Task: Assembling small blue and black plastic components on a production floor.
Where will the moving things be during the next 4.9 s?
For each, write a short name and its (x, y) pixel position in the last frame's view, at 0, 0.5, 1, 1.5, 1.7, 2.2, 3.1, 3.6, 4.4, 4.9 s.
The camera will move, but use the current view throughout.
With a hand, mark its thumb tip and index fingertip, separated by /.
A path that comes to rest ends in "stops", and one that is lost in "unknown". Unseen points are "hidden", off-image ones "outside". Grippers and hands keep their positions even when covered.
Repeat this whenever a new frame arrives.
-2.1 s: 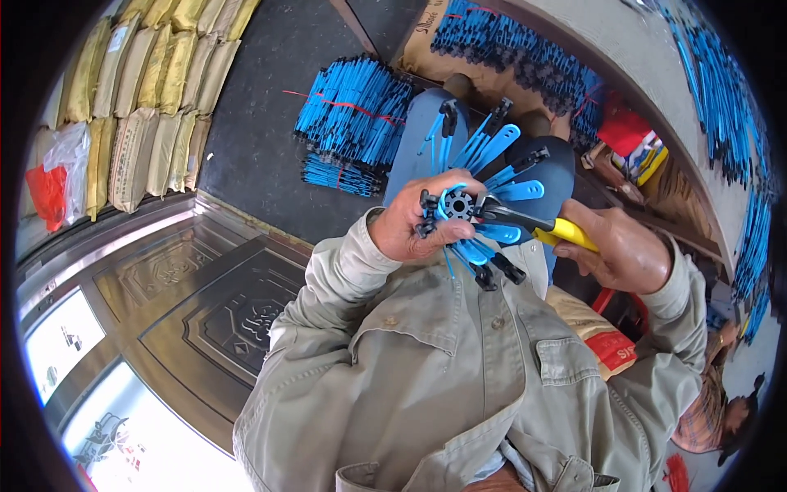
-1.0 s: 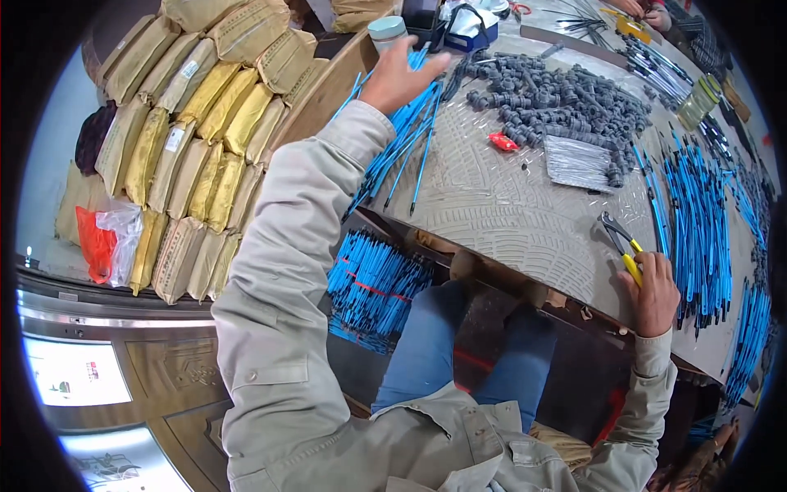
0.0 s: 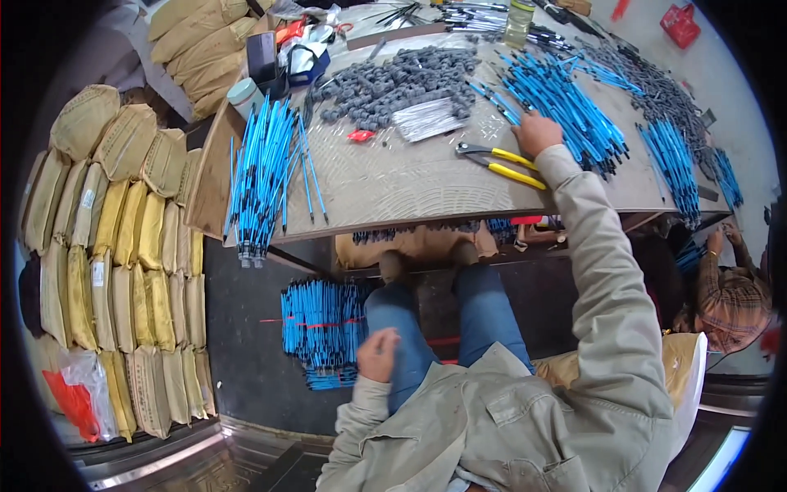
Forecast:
bunch of blue umbrella ribs: (502, 108) (546, 127) (494, 225) (450, 270) (447, 277) (459, 290) (450, 252) (447, 296) (437, 257) (420, 267)
blue umbrella rib: hidden hidden hidden hidden hidden hidden hidden (517, 134) (485, 284) hidden
left hand: (393, 338)/(395, 332) (438, 340)/(443, 335) (489, 202)/(483, 186) (430, 225)/(430, 225) (420, 234)/(421, 236) (448, 257)/(460, 262) (458, 249)/(459, 233) (421, 263)/(438, 267) (439, 236)/(436, 225) (395, 229)/(396, 222)
right hand: (524, 125)/(529, 124) (558, 124)/(559, 123) (520, 261)/(519, 246) (554, 96)/(566, 95) (538, 108)/(550, 102) (556, 82)/(559, 78) (483, 266)/(478, 266) (533, 145)/(538, 145) (514, 307)/(508, 313) (525, 109)/(525, 97)

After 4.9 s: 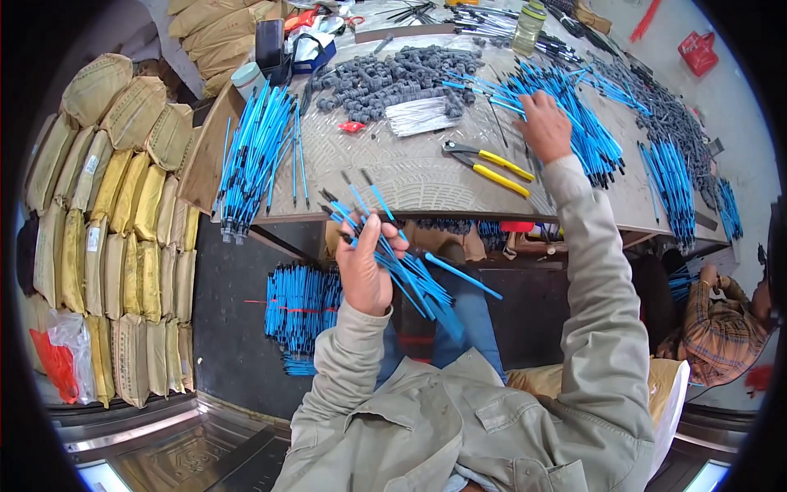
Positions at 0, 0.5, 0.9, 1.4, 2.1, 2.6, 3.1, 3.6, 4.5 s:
bunch of blue umbrella ribs: (391, 258) (409, 273) (422, 250) (436, 240) (387, 256) (441, 276) (428, 254) (430, 238) (435, 294)
blue umbrella rib: (510, 101) (579, 97) (559, 211) (484, 264) hidden hidden hidden hidden hidden
blue umbrella rib: hidden hidden hidden hidden (527, 108) (635, 134) (582, 270) (461, 241) hidden
left hand: (371, 218)/(372, 212) (390, 244)/(408, 236) (417, 213)/(435, 208) (437, 205)/(445, 199) (374, 225)/(395, 223) (445, 248)/(464, 249) (418, 221)/(439, 217) (429, 217)/(437, 211) (437, 271)/(454, 264)
right hand: (522, 114)/(523, 102) (578, 107)/(578, 101) (570, 209)/(557, 203) (490, 269)/(483, 262) (533, 113)/(537, 115) (627, 151)/(632, 141) (602, 255)/(606, 241) (477, 269)/(472, 255) (569, 115)/(575, 120)

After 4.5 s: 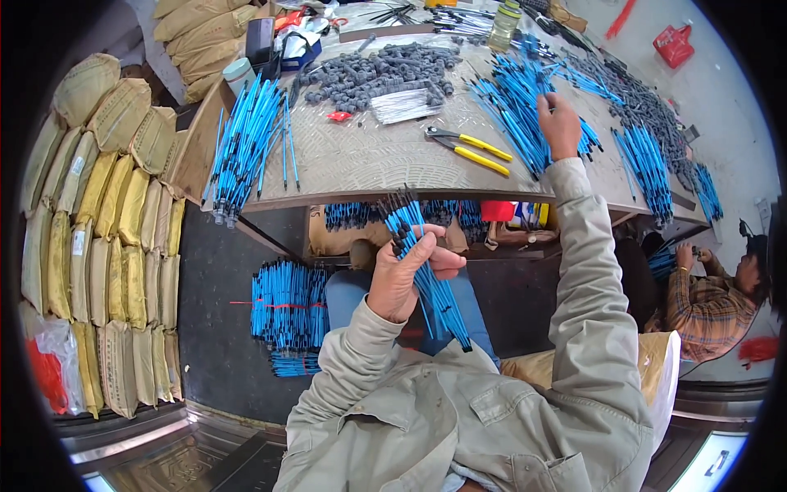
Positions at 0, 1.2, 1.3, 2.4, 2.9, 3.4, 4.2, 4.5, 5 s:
bunch of blue umbrella ribs: (424, 264) (402, 211) (398, 214) (423, 221) (399, 233) (434, 264) (412, 235) (415, 246) (452, 281)
blue umbrella rib: hidden (489, 126) (494, 132) (442, 198) hidden hidden hidden hidden hidden
blue umbrella rib: hidden hidden hidden hidden (493, 107) (537, 141) (434, 216) hidden hidden
left hand: (425, 240)/(440, 235) (404, 195)/(406, 182) (402, 202)/(406, 187) (425, 203)/(430, 195) (401, 221)/(403, 206) (451, 250)/(453, 232) (415, 223)/(412, 210) (439, 254)/(438, 236) (462, 312)/(465, 298)
right hand: (541, 101)/(547, 106) (502, 121)/(511, 116) (502, 117)/(511, 115) (463, 232)/(472, 227) (503, 114)/(511, 110) (537, 114)/(540, 109) (462, 250)/(460, 232) (456, 267)/(456, 250) (449, 303)/(449, 288)

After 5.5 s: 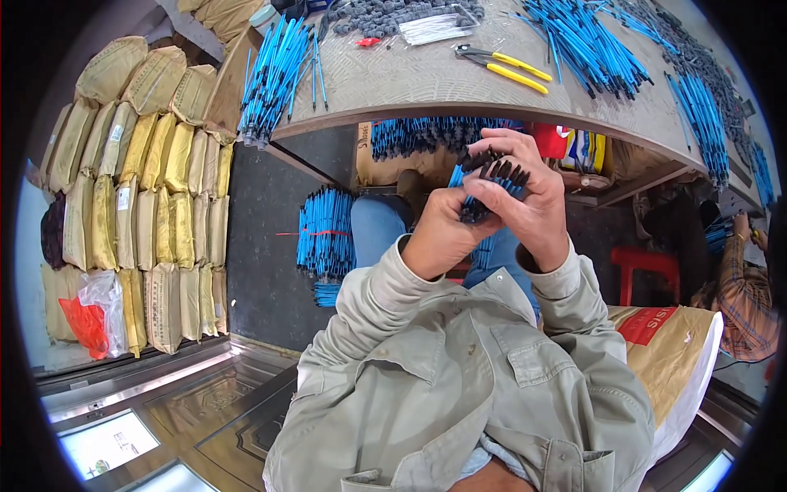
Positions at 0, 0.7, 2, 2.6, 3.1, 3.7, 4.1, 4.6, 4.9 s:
bunch of blue umbrella ribs: (488, 184) (463, 183) (450, 155) (470, 157) (434, 158) (396, 150) (404, 218) (419, 115) (410, 95)
left hand: (502, 218)/(503, 205) (494, 207)/(498, 187) (481, 182)/(483, 159) (484, 189)/(483, 170) (473, 194)/(480, 168) (430, 125)/(439, 96) (401, 184)/(473, 222) (439, 140)/(450, 128) (430, 111)/(441, 98)
right hand: (479, 184)/(470, 180) (491, 158)/(482, 151) (555, 13)/(564, 16) (465, 165)/(465, 147) (500, 154)/(412, 157) (478, 241)/(408, 236) (499, 123)/(411, 121) (436, 20)/(434, 25) (430, 26)/(437, 26)

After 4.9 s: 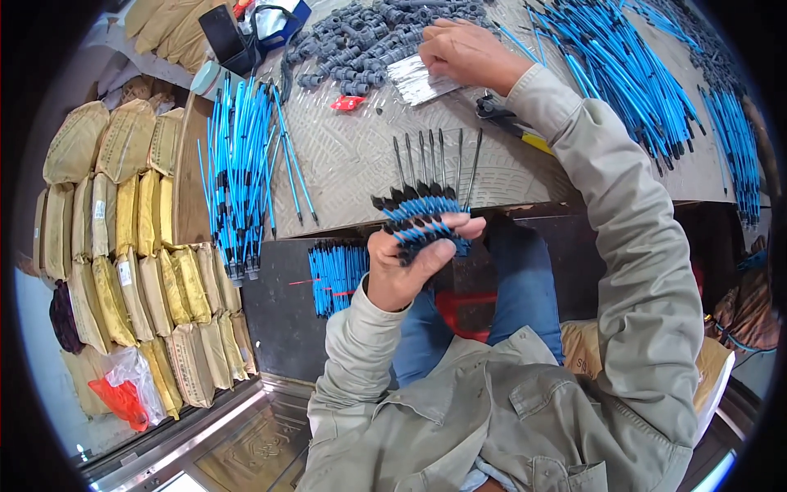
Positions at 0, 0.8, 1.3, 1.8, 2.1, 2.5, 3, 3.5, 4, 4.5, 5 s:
bunch of blue umbrella ribs: (425, 219) (423, 211) (424, 210) (424, 211) (424, 206) (432, 207) (431, 203) (431, 207) (418, 206) (413, 211) (407, 208)
thin silver wire: (424, 68) (476, 202) (462, 201) (444, 208) (445, 202) (444, 200) (438, 200) (440, 209) (447, 215) (438, 220) (435, 222)
left hand: (455, 248)/(467, 220) (449, 234)/(459, 206) (454, 241)/(462, 210) (447, 237)/(452, 212) (450, 233)/(458, 209) (444, 233)/(462, 204) (435, 221)/(462, 201) (429, 220)/(452, 208) (427, 223)/(441, 217) (411, 231)/(425, 214) (419, 235)/(424, 200)
right hand: (430, 65)/(441, 63) (500, 200)/(492, 195) (502, 213)/(491, 205) (498, 208)/(476, 200) (488, 214)/(475, 203) (491, 206)/(476, 200) (488, 206)/(471, 200) (483, 206)/(468, 198) (484, 227)/(475, 217) (486, 215)/(474, 211) (482, 227)/(473, 220)

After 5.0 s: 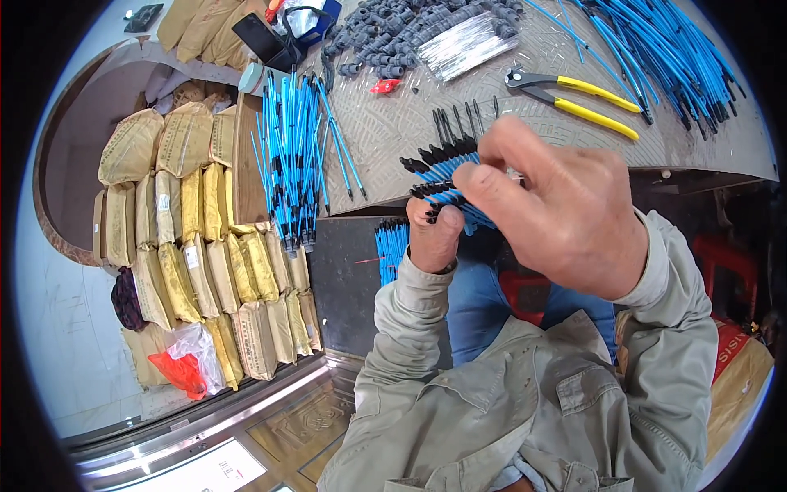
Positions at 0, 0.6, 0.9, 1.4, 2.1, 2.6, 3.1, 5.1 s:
bunch of blue umbrella ribs: (443, 180) (444, 186) (441, 186) (465, 171) (471, 161) (457, 170) (459, 168) (458, 178)
thin silver wire: (451, 186) (445, 188) (446, 189) (463, 175) (467, 153) (442, 164) (440, 166) (442, 175)
thin silver wire: hidden hidden hidden hidden (457, 32) (489, 119) (486, 116) (472, 135)
left hand: (453, 204)/(462, 172) (443, 228)/(465, 171) (457, 223)/(462, 178) (506, 201)/(504, 181) (509, 196)/(512, 184) (500, 199)/(503, 182) (499, 200)/(502, 180) (493, 205)/(495, 182)
right hand: (501, 190)/(488, 183) (492, 176)/(475, 174) (497, 181)/(481, 177) (487, 108)/(453, 85) (464, 25)/(469, 25) (540, 118)/(506, 114) (543, 120)/(502, 112) (515, 130)/(498, 126)

